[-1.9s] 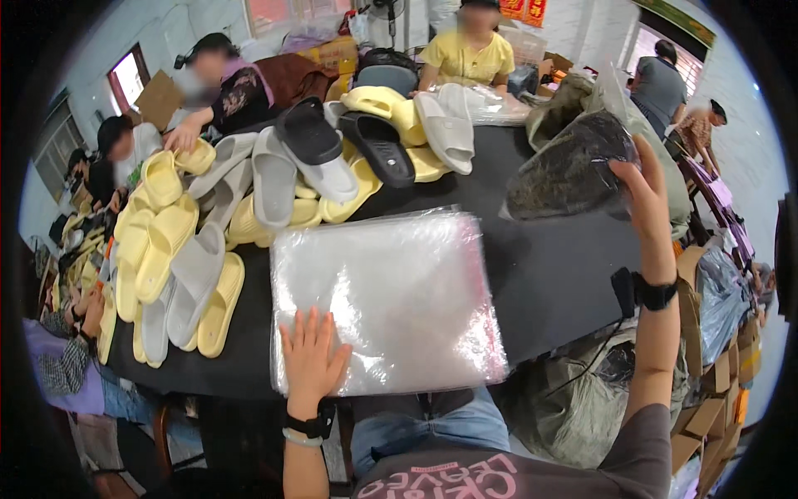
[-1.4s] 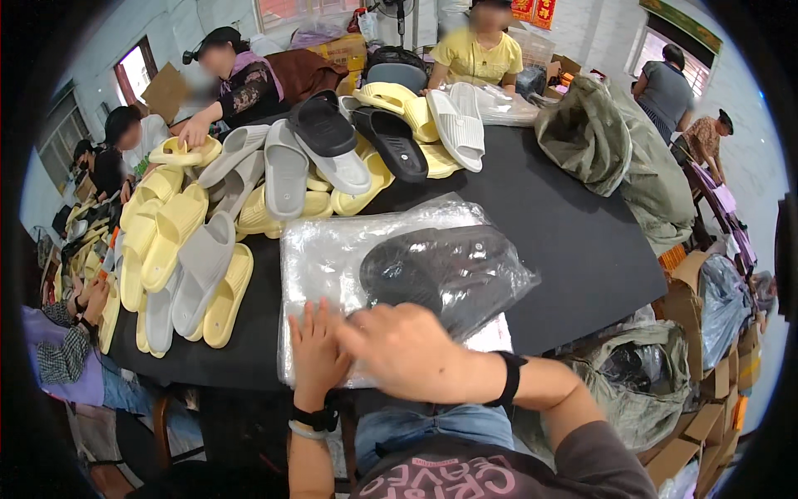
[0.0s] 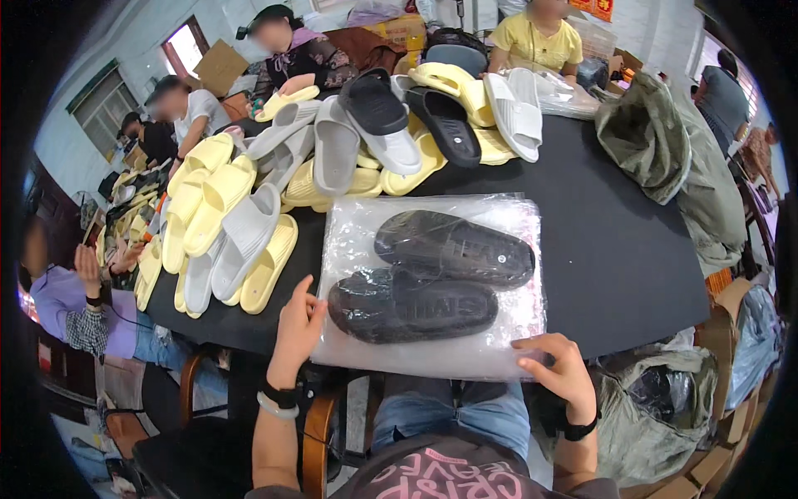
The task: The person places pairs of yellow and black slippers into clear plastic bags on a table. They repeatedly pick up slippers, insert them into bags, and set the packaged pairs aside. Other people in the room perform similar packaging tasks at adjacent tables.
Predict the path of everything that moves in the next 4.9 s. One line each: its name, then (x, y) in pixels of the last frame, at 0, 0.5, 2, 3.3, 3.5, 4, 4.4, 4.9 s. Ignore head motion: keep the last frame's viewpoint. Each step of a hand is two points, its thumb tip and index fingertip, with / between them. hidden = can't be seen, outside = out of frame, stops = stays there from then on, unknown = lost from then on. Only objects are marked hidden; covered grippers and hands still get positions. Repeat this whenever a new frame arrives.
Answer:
left hand: (324, 307)/(310, 279) (316, 325)/(307, 304) (335, 205)/(332, 213) (359, 278)/(354, 251) (351, 277)/(344, 247) (316, 298)/(316, 280) (302, 295)/(306, 275) (296, 286)/(303, 275)
right hand: (520, 361)/(520, 350) (523, 359)/(528, 351) (517, 236)/(506, 245) (530, 276)/(524, 255) (535, 277)/(534, 253) unknown

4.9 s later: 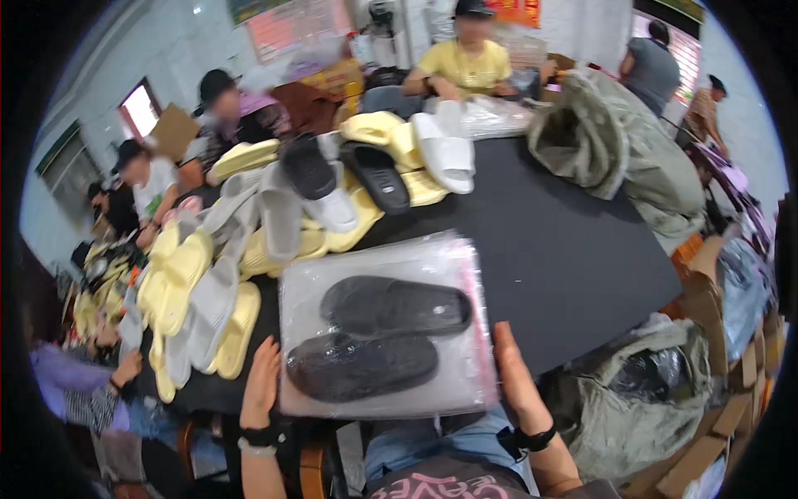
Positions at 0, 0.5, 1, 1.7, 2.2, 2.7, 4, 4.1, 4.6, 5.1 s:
large green woven sack: (586, 135) (586, 135) (586, 135) (586, 135) (586, 135) (586, 135) (586, 135) (586, 135) (572, 121) (655, 30)
left hand: (264, 351)/(270, 339) (255, 341)/(266, 337) (278, 340)/(275, 355) (278, 344)/(276, 335) (277, 352)/(271, 337) (258, 426)/(270, 422) (321, 369)/(322, 366) (308, 357)/(308, 354) (219, 70)/(208, 99) (547, 55)/(526, 26)
right hand: (498, 352)/(493, 329) (477, 357)/(480, 329) (477, 356)/(480, 328) unknown

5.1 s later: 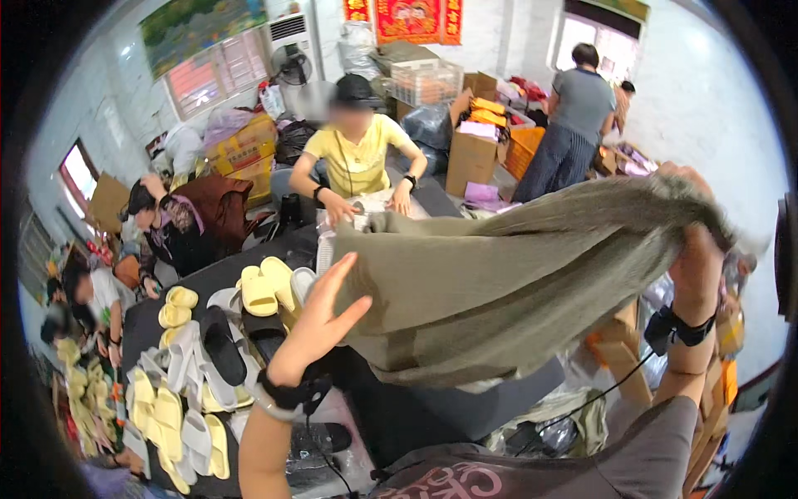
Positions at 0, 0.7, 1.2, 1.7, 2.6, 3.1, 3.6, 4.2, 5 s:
large green woven sack: (499, 284) (443, 348) (448, 305) (484, 247) (477, 206) (433, 223) (441, 283) (439, 245) (255, 348)
left hand: (363, 309)/(348, 256) (442, 395)/(457, 380) (359, 403)/(306, 351) (424, 405)/(352, 345) (516, 350)/(530, 291) (344, 301)/(369, 292) (381, 272)/(409, 250) (407, 360)/(326, 312) (334, 437)/(306, 416)
right hand: (669, 199)/(658, 161) (485, 311)/(458, 254) (544, 165)/(524, 144) (695, 77)/(687, 59) (561, 42)/(554, 29) (527, 79)/(524, 69) (442, 376)/(440, 347) (459, 297)/(460, 279) (355, 427)/(335, 408)

